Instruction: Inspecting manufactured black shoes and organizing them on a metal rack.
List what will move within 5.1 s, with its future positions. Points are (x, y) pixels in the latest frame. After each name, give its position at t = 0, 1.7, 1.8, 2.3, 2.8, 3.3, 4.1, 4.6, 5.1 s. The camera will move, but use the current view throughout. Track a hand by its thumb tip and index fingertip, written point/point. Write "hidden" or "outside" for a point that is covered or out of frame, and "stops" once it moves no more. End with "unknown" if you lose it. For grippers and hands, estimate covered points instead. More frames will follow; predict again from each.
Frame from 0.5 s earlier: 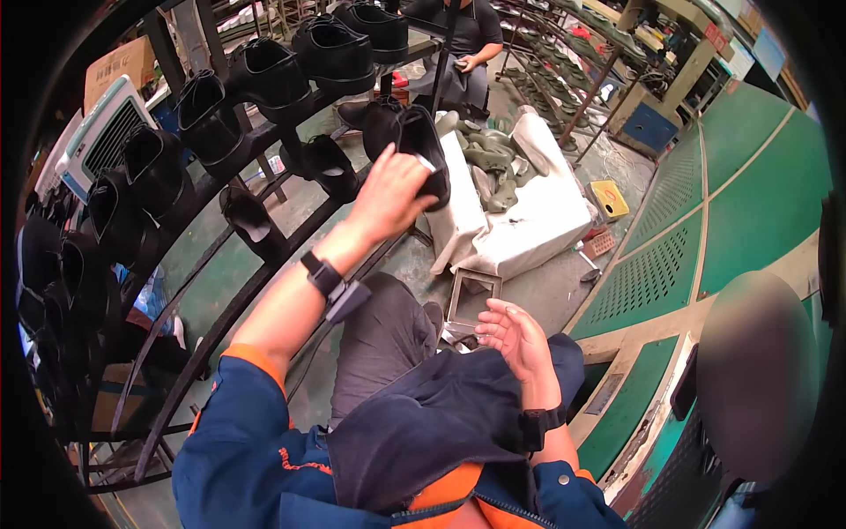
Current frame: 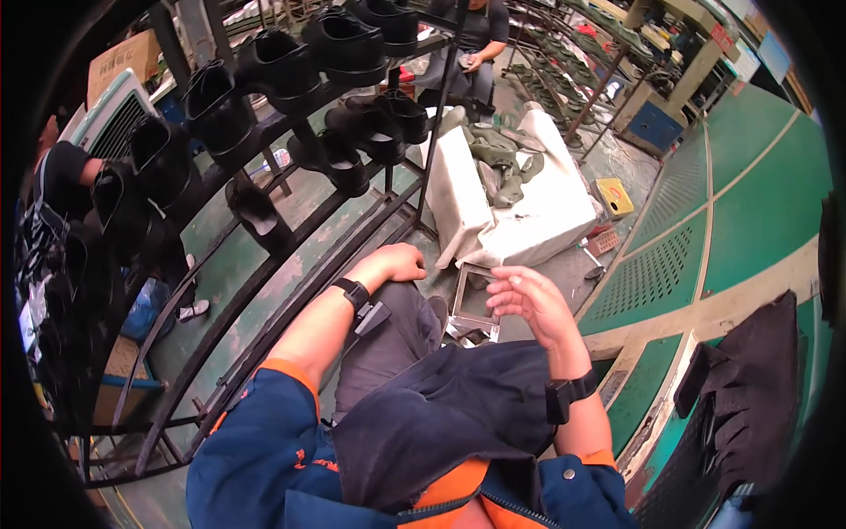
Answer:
black leather shoe: hidden hidden hidden (693, 439) (674, 480) (708, 485) (458, 362) (464, 377) (503, 329)
left hand: (421, 273)/(425, 254) (434, 269)/(431, 255) (433, 268)/(431, 254) (428, 261)/(432, 247) (473, 324)/(491, 314) (571, 414)/(618, 361) (476, 310)/(474, 302) (496, 303)/(509, 313) (477, 301)/(511, 309)
right hand: (515, 278)/(496, 272) (730, 400)/(737, 393) (729, 395)/(736, 388) (713, 416)/(712, 414) (686, 478)/(690, 484) (729, 483)/(727, 453) (504, 305)/(490, 302) (513, 325)/(495, 320) (541, 294)/(513, 291)

